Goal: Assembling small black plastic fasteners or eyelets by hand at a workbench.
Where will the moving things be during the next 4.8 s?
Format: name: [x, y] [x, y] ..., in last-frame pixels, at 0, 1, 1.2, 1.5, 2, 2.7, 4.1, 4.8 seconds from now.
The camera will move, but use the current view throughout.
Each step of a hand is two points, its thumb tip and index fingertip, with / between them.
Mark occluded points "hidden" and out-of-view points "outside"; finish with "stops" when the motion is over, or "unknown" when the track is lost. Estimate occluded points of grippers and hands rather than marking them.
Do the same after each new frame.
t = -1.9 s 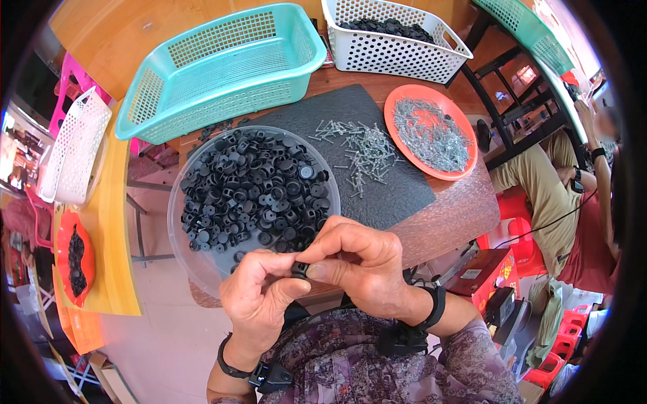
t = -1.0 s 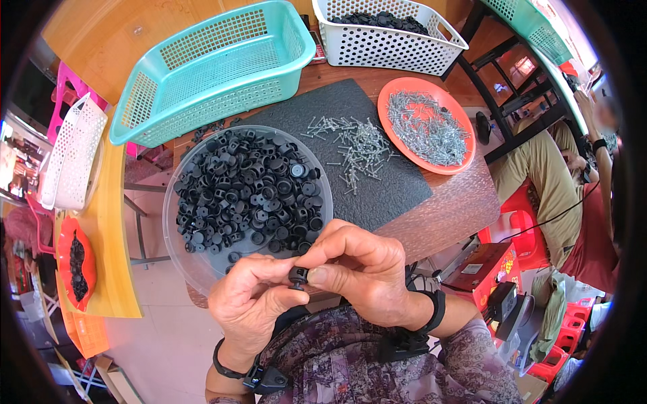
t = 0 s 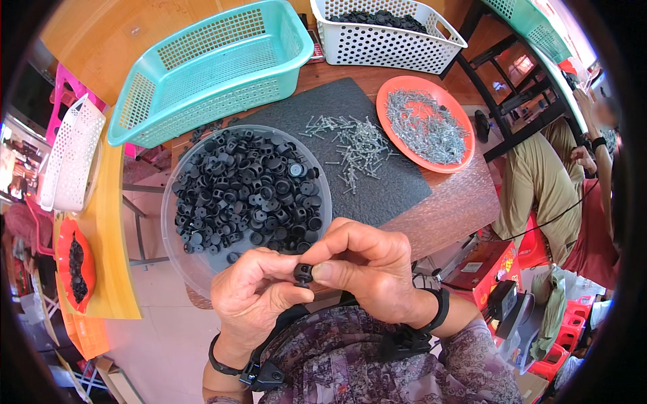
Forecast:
black plastic fastener assembly: [303, 273] [305, 268] [308, 268] [310, 270] [311, 275] [321, 226] hidden hidden
left hand: [310, 296]/[290, 264] [319, 282]/[296, 258] [324, 281]/[299, 257] [334, 292]/[294, 267] [331, 293]/[299, 274] [272, 264]/[271, 238] [263, 265]/[257, 251] [273, 261]/[271, 248]
right hand: [315, 270]/[308, 261] [318, 262]/[312, 254] [319, 263]/[315, 254] [322, 264]/[321, 257] [323, 273]/[320, 262] [322, 239]/[331, 213] [384, 116]/[385, 105] [363, 192]/[362, 183]

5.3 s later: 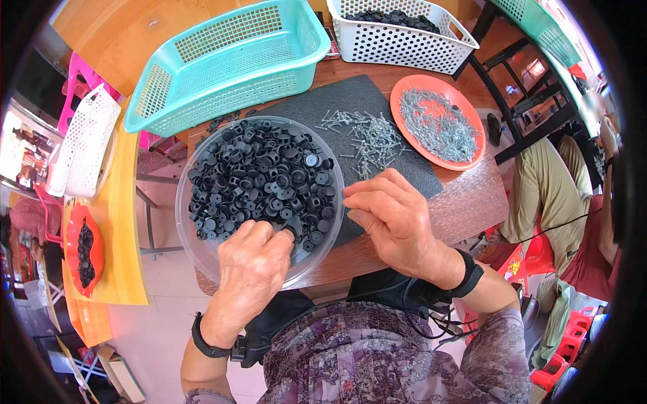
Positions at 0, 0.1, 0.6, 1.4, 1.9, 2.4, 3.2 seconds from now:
small black plastic disc: hidden hidden [289, 242] [294, 249] [289, 252] [291, 259] [290, 261]
thin metal pin: [342, 196] [338, 201] [332, 216] hidden hidden hidden hidden
left hand: [283, 250]/[285, 241] [285, 249]/[286, 237] [290, 252]/[287, 237] [298, 261]/[289, 239] [285, 260]/[272, 236] [288, 266]/[268, 226] [283, 264]/[280, 244]
right hand: [359, 212]/[355, 202] [356, 215]/[353, 205] [350, 228]/[347, 218] [307, 256]/[304, 246] [306, 260]/[300, 244] [306, 264]/[293, 241] [300, 269]/[306, 249]

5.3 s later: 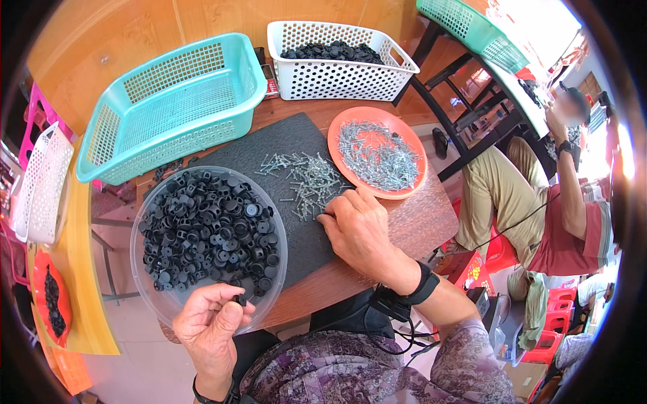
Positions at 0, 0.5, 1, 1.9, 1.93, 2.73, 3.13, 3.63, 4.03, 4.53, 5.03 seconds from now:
small black plastic disc: [241, 300] [239, 301] [243, 304] [207, 296] [203, 297] [188, 300] [202, 300] [203, 301] [204, 305] [211, 303] [218, 303]
black plastic fastener housing: hidden hidden hidden hidden hidden hidden [223, 292] [229, 299] [232, 302] [232, 299] [243, 292]
thin metal pin: hidden hidden [254, 302] hidden hidden [194, 298] [210, 300] [209, 299] [210, 304] [216, 301] [226, 301]
left hand: [234, 304]/[232, 291] [234, 305]/[231, 293] [235, 307]/[239, 293] [204, 300]/[203, 286] [198, 299]/[198, 285] [181, 303]/[181, 291] [199, 306]/[197, 292] [192, 309]/[197, 292] [192, 312]/[200, 294] [201, 309]/[205, 293] [213, 307]/[212, 292]
right hand: [332, 218]/[334, 216] [329, 224]/[330, 223] [278, 296]/[274, 293] [227, 296]/[225, 285] [223, 295]/[221, 282] [237, 296]/[236, 285] [242, 303]/[231, 295] [240, 304]/[229, 288] [241, 311]/[232, 292] [244, 309]/[234, 290] [253, 304]/[245, 280]

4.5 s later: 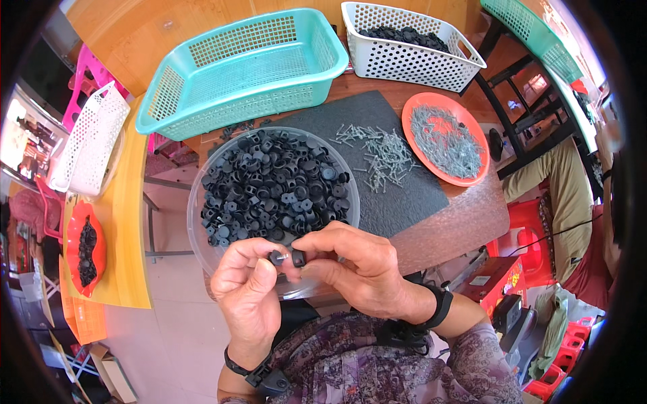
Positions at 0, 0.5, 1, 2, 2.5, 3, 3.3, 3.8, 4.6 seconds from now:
small black plastic disc: [276, 259] [284, 259] [299, 258] [306, 263] [309, 265] [313, 261] [317, 264] [322, 266] hidden
black plastic fastener housing: [298, 258] [311, 251] [318, 256] [316, 258] [318, 262] [321, 261] [323, 264] [328, 266] [336, 244]
thin metal pin: [282, 258] [293, 258] [307, 259] hidden hidden hidden hidden hidden hidden
left hand: [265, 263]/[270, 249] [279, 262]/[278, 248] [301, 270]/[287, 255] [315, 269]/[300, 255] [323, 279]/[303, 251] [327, 277]/[306, 248] [327, 278]/[312, 252] [342, 285]/[312, 261] [347, 272]/[330, 241]
right hand: [308, 270]/[303, 248] [318, 266]/[316, 239] [330, 257]/[314, 238] [327, 260]/[317, 241] [330, 263]/[322, 250] [330, 264]/[325, 252] [331, 264]/[326, 251] [336, 267]/[332, 257] [349, 242]/[343, 238]

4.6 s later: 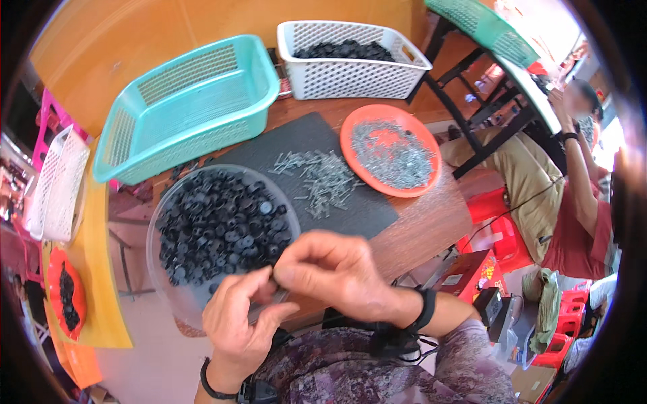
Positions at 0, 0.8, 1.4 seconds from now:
left hand: [293, 300]/[269, 274] [246, 282]/[240, 265] [236, 281]/[231, 269]
right hand: [287, 274]/[280, 271] [341, 81]/[340, 73] [317, 197]/[316, 190]

